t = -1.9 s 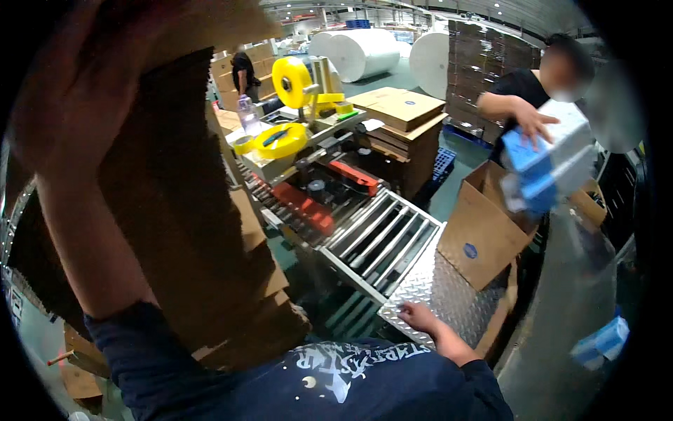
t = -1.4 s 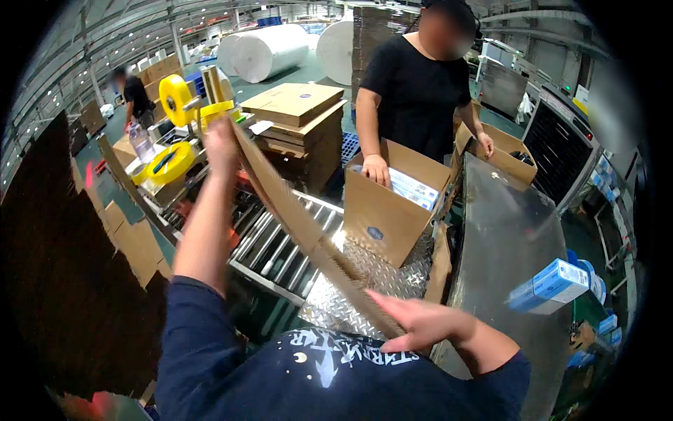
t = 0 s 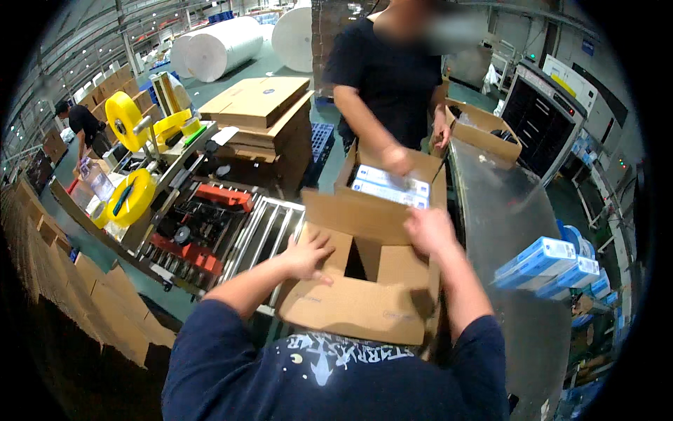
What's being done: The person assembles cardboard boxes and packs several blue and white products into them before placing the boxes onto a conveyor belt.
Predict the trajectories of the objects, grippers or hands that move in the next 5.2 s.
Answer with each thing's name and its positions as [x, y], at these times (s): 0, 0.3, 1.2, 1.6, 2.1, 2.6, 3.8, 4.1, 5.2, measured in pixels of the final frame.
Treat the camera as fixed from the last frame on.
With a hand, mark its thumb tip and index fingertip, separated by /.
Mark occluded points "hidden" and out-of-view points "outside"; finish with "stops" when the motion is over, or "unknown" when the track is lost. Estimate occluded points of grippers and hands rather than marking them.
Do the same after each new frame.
brown cardboard box: [360, 272] [395, 293] [400, 300] [372, 299] [390, 301] [487, 295] stops
blue and white pack: [536, 259] [536, 259] [536, 259] [536, 259] [526, 248] [487, 274] [491, 266] [484, 284] [388, 280]
blue and white pack: hidden hidden hidden [577, 257] [577, 257] [562, 241] [521, 274] [507, 310] [387, 309]
blue and white pack: [570, 274] [570, 274] [570, 274] [570, 274] [570, 274] [570, 274] [554, 261] [534, 310] [386, 332]
left hand: [326, 283]/[330, 243] [329, 281]/[332, 283] [341, 323]/[349, 304] [292, 314]/[287, 283] [328, 318]/[326, 310] [473, 294]/[480, 273] [499, 276]/[489, 259] [492, 289]/[482, 280] [397, 280]/[399, 266]
right hand: [409, 226]/[415, 218] [464, 290]/[467, 281] [475, 310]/[485, 289] [414, 324]/[429, 309] [525, 237]/[530, 227] [544, 240]/[549, 232] [529, 299]/[529, 293] [534, 317]/[532, 311] [470, 357]/[473, 334]

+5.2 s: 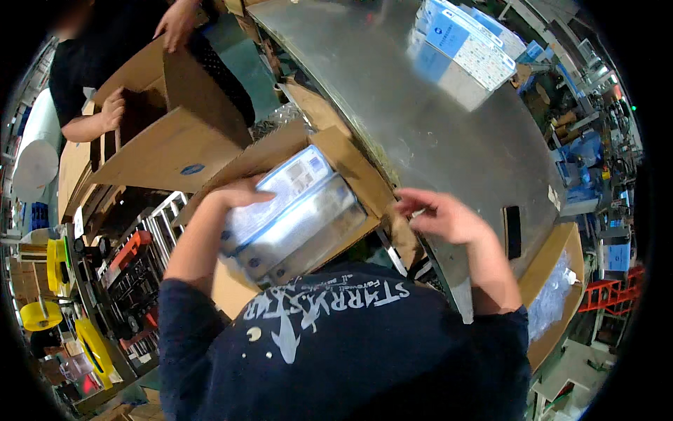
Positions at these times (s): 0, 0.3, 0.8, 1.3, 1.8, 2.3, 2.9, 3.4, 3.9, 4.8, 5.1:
blue and white pack: [276, 198] [291, 182] [291, 182] hidden hidden hidden hidden hidden hidden hidden hidden
blue and white pack: [297, 226] [304, 210] hidden hidden hidden hidden hidden hidden hidden hidden hidden
blue and white pack: [316, 247] [324, 230] hidden hidden hidden hidden hidden hidden hidden hidden hidden
blue and white pack: [468, 47] [468, 47] [468, 47] [468, 47] [468, 47] [468, 47] [418, 34] [402, 36] [405, 88] [276, 180] [296, 162]
blue and white pack: [492, 32] [492, 32] [492, 32] [492, 32] [492, 32] [492, 32] [467, 53] [444, 51] [445, 111] [307, 211] [305, 192]
blue and white pack: hidden hidden [468, 24] [468, 24] [468, 24] [468, 24] [495, 57] [475, 57] [477, 104] [331, 246] [327, 217]
small clear plastic bags: hidden hidden hidden hidden [553, 263] [536, 220] hidden hidden hidden [526, 230] [526, 230]
left hand: [277, 196]/[275, 175] [285, 226]/[288, 185] [279, 244]/[286, 220] [308, 237]/[310, 221] [315, 231]/[317, 223] [367, 203]/[366, 204] [445, 62]/[447, 44] [432, 41]/[428, 37] [427, 91]/[419, 69] [253, 200]/[245, 173] [274, 171]/[266, 157]
right hand: [415, 227]/[399, 197] [519, 211]/[521, 201] [505, 310]/[507, 316] [514, 285]/[515, 288] [552, 284]/[558, 275] [541, 200]/[543, 198] [488, 53]/[495, 52] [464, 42]/[472, 44] [498, 108]/[486, 110] [400, 277]/[375, 248] [446, 203]/[440, 184]

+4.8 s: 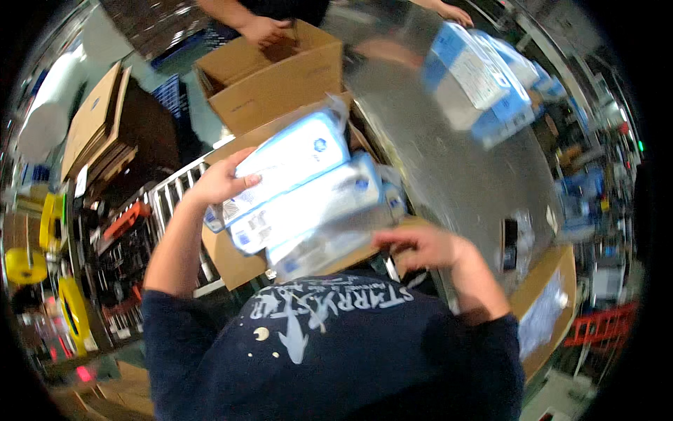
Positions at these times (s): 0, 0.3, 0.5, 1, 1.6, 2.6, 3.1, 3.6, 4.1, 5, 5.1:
brown cardboard box: [289, 210] [289, 210] [289, 210] [289, 210] [289, 210] [256, 236] [212, 219] [157, 225] [133, 240] hidden hidden
blue and white pack: [282, 166] [302, 153] [284, 155] [265, 182] [265, 182] hidden hidden hidden hidden hidden hidden
blue and white pack: [307, 203] [306, 186] [283, 191] [269, 222] [269, 222] hidden hidden hidden hidden hidden hidden
blue and white pack: [328, 237] [327, 210] [304, 218] [308, 244] [308, 244] hidden hidden hidden hidden hidden hidden
left hand: [261, 174]/[255, 151] [282, 153]/[276, 141] [278, 149]/[266, 146] [359, 193]/[360, 166] [320, 237]/[319, 221] [216, 260]/[197, 246] [167, 212]/[158, 203] [127, 232]/[124, 232] [139, 260]/[123, 254] unknown
right hand: [398, 263]/[374, 233] [445, 199]/[440, 181] [511, 201]/[517, 193] [509, 182]/[511, 170] [336, 194]/[343, 175] [265, 203]/[256, 192] [225, 192]/[236, 179] [146, 200]/[151, 180] [278, 255]/[282, 253] [334, 227]/[335, 222] [338, 238]/[339, 233]

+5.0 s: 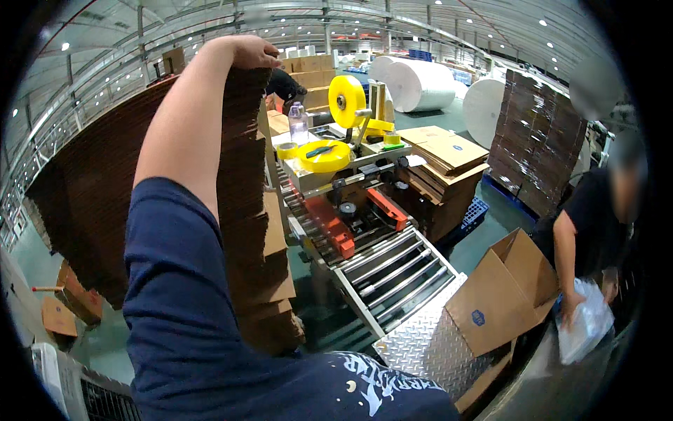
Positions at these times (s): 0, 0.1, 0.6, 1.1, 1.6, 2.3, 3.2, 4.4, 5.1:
brown cardboard box: [247, 69] [250, 67] [201, 31] [519, 264] [481, 318] [470, 282] [444, 270] [456, 356] [542, 361]
blue and white pack: hidden hidden hidden hidden hidden hidden [582, 363] [592, 375] [594, 348]
left hand: [274, 61]/[271, 55] [278, 61]/[274, 56] [186, 14]/[180, 6] [530, 125]/[512, 114] [457, 274]/[455, 240] [431, 303]/[449, 294] [399, 248]/[405, 243] [411, 341]/[410, 339] [567, 379]/[572, 372]
right hand: [424, 389]/[426, 389] [416, 395]/[419, 395] [381, 378]/[383, 371] [470, 382]/[493, 332] [505, 369]/[504, 356] [517, 295]/[523, 286] [499, 340]/[489, 337] [571, 376]/[590, 356] unknown

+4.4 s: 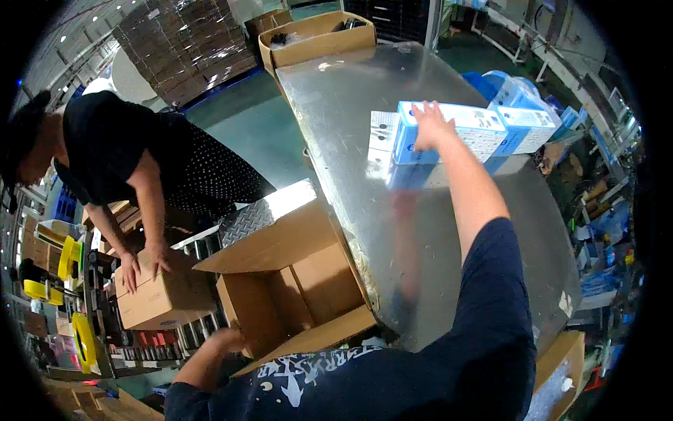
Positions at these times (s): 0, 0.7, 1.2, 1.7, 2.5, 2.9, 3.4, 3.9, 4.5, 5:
blue and white pack: [447, 133] [398, 122] [400, 138] [365, 164] [363, 163] [364, 217] [343, 194] [260, 288] [281, 273] [281, 273]
blue and white pack: [523, 128] [519, 136] [449, 172] [407, 185] [403, 179] [408, 237] [422, 218] [268, 319] [297, 297] [297, 297]
blue and white pack: hidden hidden [535, 115] [535, 115] [492, 139] [461, 235] [490, 244] [282, 341] [307, 320] [307, 320]
left hand: [252, 342]/[253, 335] [413, 171]/[411, 154] [395, 217]/[401, 197] [373, 200]/[373, 162] [379, 194]/[382, 159] [366, 226]/[366, 209] [316, 273]/[331, 239] [239, 291]/[259, 265] [300, 315]/[309, 300] [264, 315]/[267, 310]
right hand: [417, 150]/[413, 109] [482, 132]/[488, 118] [447, 230]/[457, 207] [439, 160]/[452, 137] [445, 192]/[444, 186] [464, 253]/[460, 242] [426, 306]/[446, 276] [334, 350]/[332, 321] [495, 324]/[499, 318] [391, 194]/[391, 174]

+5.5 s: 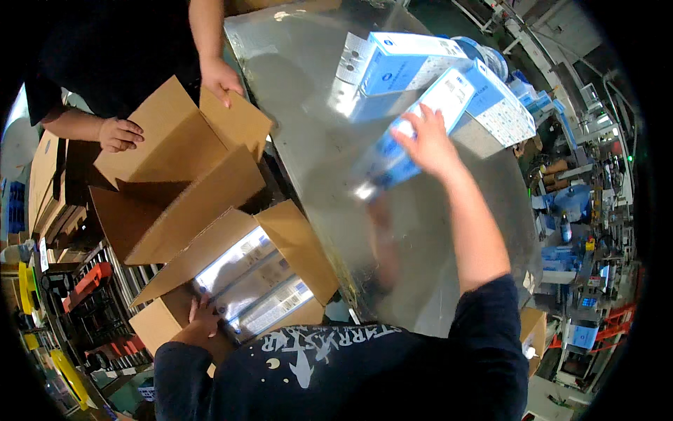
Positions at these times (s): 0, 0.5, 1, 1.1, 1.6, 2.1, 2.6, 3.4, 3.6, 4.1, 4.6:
brown cardboard box: [240, 284] [240, 284] [240, 284] [240, 284] [240, 284] [240, 284] [240, 284] [240, 284] [240, 284] [229, 281] [222, 295]
blue and white pack: [426, 121] [377, 117] [377, 117] [400, 121] [377, 124] [415, 255] [432, 205] [239, 293] [258, 283] [246, 272] [246, 272]
blue and white pack: [410, 61] [430, 60] [318, 151] [328, 143] [309, 124] [370, 213] [347, 131] [223, 266] [243, 257] [227, 248] [227, 248]
blue and white pack: [500, 103] [500, 103] [500, 103] [509, 108] [494, 132] [455, 268] [494, 254] [252, 329] [271, 316] [260, 306] [260, 306]
left hand: [211, 331]/[218, 316] [244, 301]/[247, 289] [363, 137]/[352, 95] [374, 137]/[364, 97] [347, 125]/[356, 93] [388, 247]/[395, 196] [325, 319]/[297, 170] [187, 326]/[185, 303] [219, 347]/[214, 318] [179, 355]/[163, 328] [232, 390]/[231, 361]
right hand: [392, 135]/[404, 117] [389, 59]/[382, 44] [425, 123]/[425, 112] [467, 100]/[475, 86] [469, 124]/[479, 88] [481, 283]/[488, 261] [466, 236]/[440, 220] [335, 300]/[332, 289] [318, 291]/[321, 275] [323, 250]/[332, 232] [292, 300]/[272, 280]

